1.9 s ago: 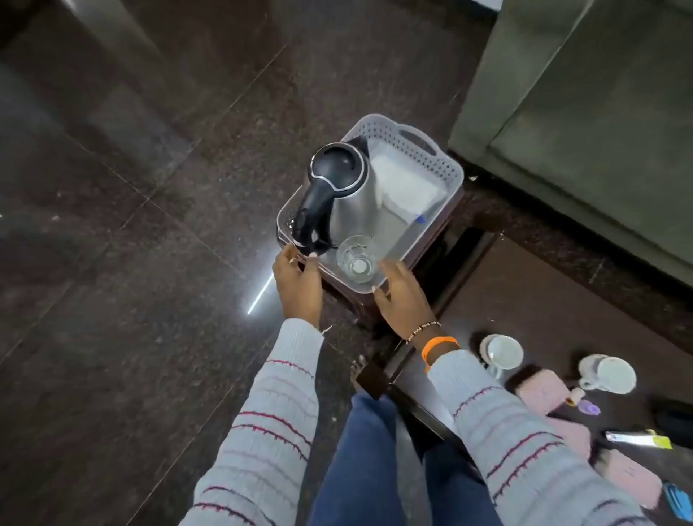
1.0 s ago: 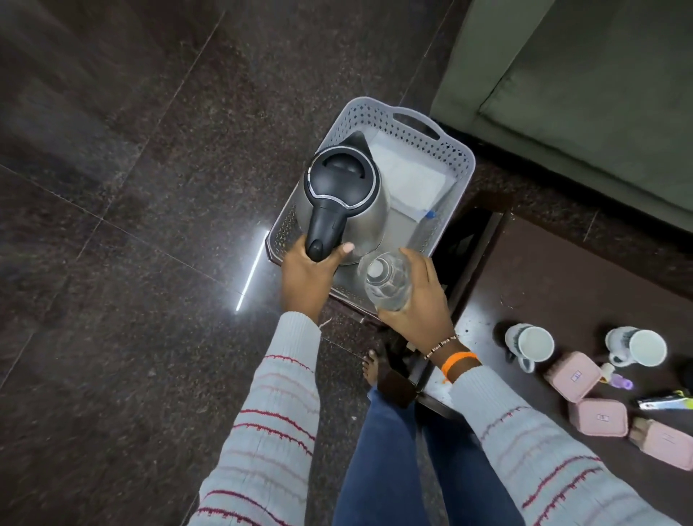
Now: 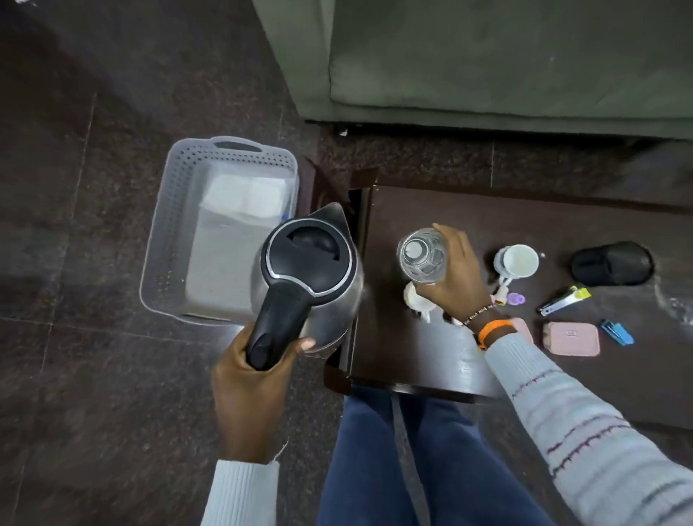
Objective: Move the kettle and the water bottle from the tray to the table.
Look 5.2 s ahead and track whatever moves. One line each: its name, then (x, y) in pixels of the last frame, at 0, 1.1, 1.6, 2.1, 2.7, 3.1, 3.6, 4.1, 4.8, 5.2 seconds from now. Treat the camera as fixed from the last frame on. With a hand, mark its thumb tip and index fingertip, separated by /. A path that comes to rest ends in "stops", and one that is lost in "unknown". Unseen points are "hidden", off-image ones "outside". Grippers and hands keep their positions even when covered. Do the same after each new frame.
steel electric kettle with black handle: (309, 277) (410, 294) (421, 282) stops
left hand: (318, 341)/(288, 321) (406, 326)/(382, 331) (412, 302)/(395, 316) (409, 301)/(391, 318) (412, 301)/(391, 321) (414, 301)/(393, 322) (416, 303)/(393, 322) (418, 301)/(391, 319) (417, 296)/(392, 316) (413, 290)/(388, 319)
right hand: (416, 283)/(432, 231) (449, 295)/(453, 266) (457, 302)/(448, 290) (437, 274)/(437, 234) stops

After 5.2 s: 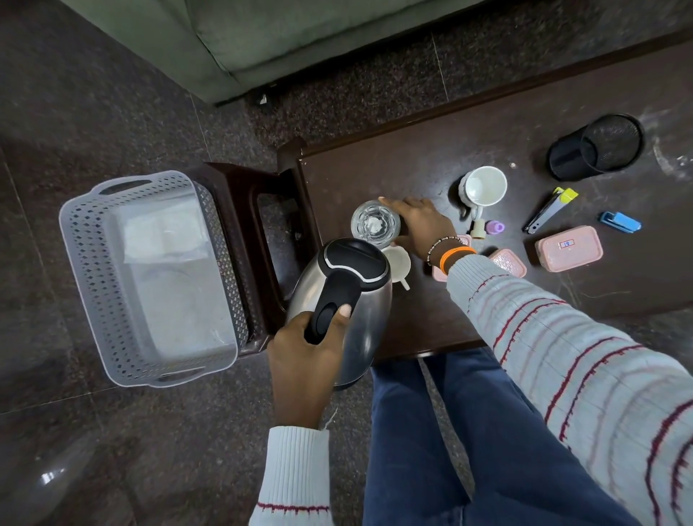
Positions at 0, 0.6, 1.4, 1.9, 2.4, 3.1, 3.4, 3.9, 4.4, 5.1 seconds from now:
left hand: (345, 301)/(332, 339) (336, 304)/(335, 341) (352, 306)/(341, 338) (356, 304)/(347, 336) (355, 302)/(345, 336) (355, 302)/(342, 337) (356, 298)/(346, 334) stops

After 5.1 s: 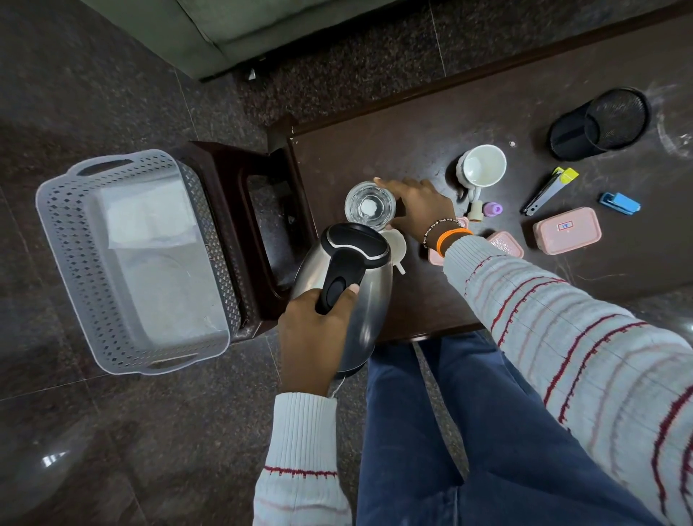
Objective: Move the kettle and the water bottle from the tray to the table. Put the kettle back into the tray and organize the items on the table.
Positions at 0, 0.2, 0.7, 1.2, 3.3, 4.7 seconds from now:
steel electric kettle with black handle: (345, 285) (345, 286) (345, 284) (345, 283) (117, 298) (149, 273)
left hand: (353, 280)/(342, 317) (353, 279)/(341, 317) (350, 277)/(338, 316) (348, 283)/(335, 320) outside/(22, 455) (68, 402)/(83, 391)
right hand: (389, 221)/(379, 176) (388, 221)/(379, 176) (386, 222)/(379, 176) (387, 223)/(379, 177) (215, 303)/(208, 279) (221, 294)/(211, 271)

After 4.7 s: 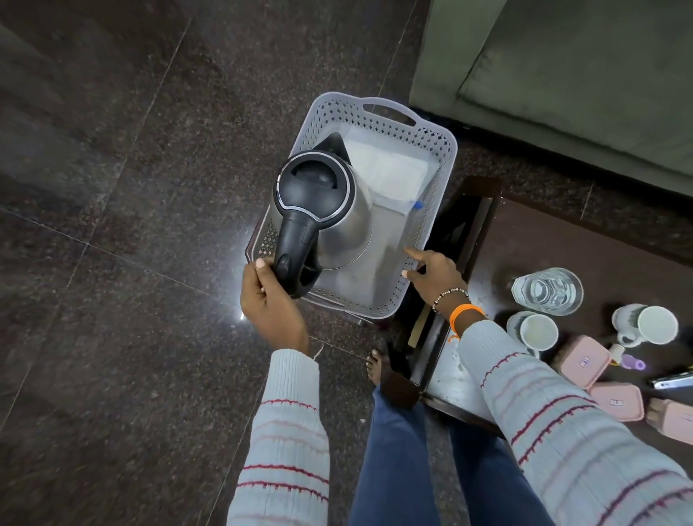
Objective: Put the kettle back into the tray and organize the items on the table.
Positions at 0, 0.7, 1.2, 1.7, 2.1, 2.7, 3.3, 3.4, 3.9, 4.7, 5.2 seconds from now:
steel electric kettle with black handle: (322, 208) (309, 215) stops
clear drinking glass: (548, 292) (548, 292) (541, 288) (553, 286) outside outside outside outside outside stops
clear zip bag with blue seal: (388, 176) (388, 176) (388, 176) (388, 176) (388, 176) (388, 176) (388, 176) (388, 176) (388, 176) (388, 176) (457, 182)
left hand: (260, 264)/(283, 265) (415, 298)/(433, 299) (504, 322)/(520, 326) (545, 343)/(569, 351) (641, 370)/(672, 380) outside outside outside (586, 317)/(615, 316) (375, 277)/(388, 275) (423, 264)/(426, 268)
right hand: (405, 271)/(404, 246) (436, 267)/(424, 262) (534, 303)/(568, 270) (554, 308)/(584, 268) outside outside outside outside (591, 315)/(589, 282) (386, 224)/(393, 203) (495, 212)/(493, 201)

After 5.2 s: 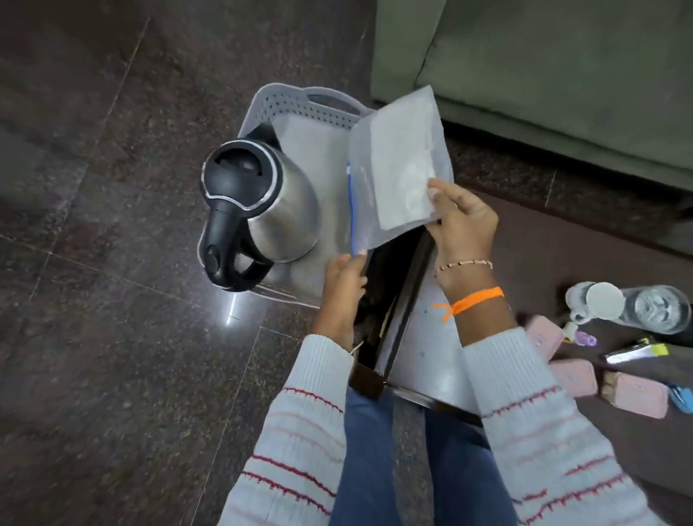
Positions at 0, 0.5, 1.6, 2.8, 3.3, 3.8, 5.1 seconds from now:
clear zip bag with blue seal: (398, 168) (497, 280) (650, 373) (658, 416) (638, 417) (640, 410) (635, 412)
left hand: (363, 251)/(367, 254) (507, 332)/(498, 306) (668, 397)/outside outside outside outside outside
right hand: (428, 194)/(425, 183) (575, 355)/(558, 342) outside (671, 422)/(644, 407) (665, 415)/(639, 400) (652, 404)/(626, 382) (627, 427)/(588, 388)

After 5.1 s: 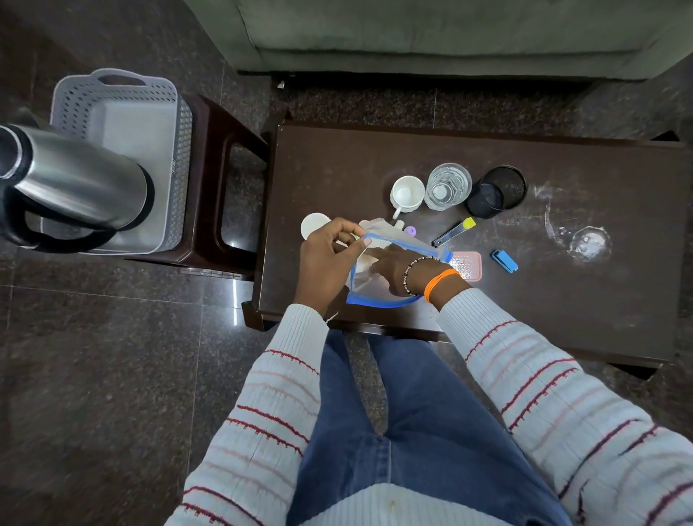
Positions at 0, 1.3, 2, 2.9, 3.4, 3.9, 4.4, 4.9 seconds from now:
clear zip bag with blue seal: (381, 266) (352, 279) (374, 212) (437, 200) (451, 218) (437, 223) (429, 265) (400, 278)
white paper tissue: hidden (391, 233) (416, 235) (529, 192) (496, 186) (501, 188) stops
left hand: (366, 236)/(364, 235) (354, 246)/(379, 252) (362, 198)/(384, 220) (436, 210)/(438, 211) (443, 232)/(448, 228) (419, 238)/(438, 229) (395, 232)/(359, 208) (364, 270)/(370, 245)
right hand: (388, 282)/(366, 261) (404, 246)/(400, 201) (427, 226)/(422, 215) (543, 203)/(543, 187) (512, 190)/(500, 184) (484, 257)/(474, 220) (455, 259)/(443, 254) (433, 285)/(456, 235)

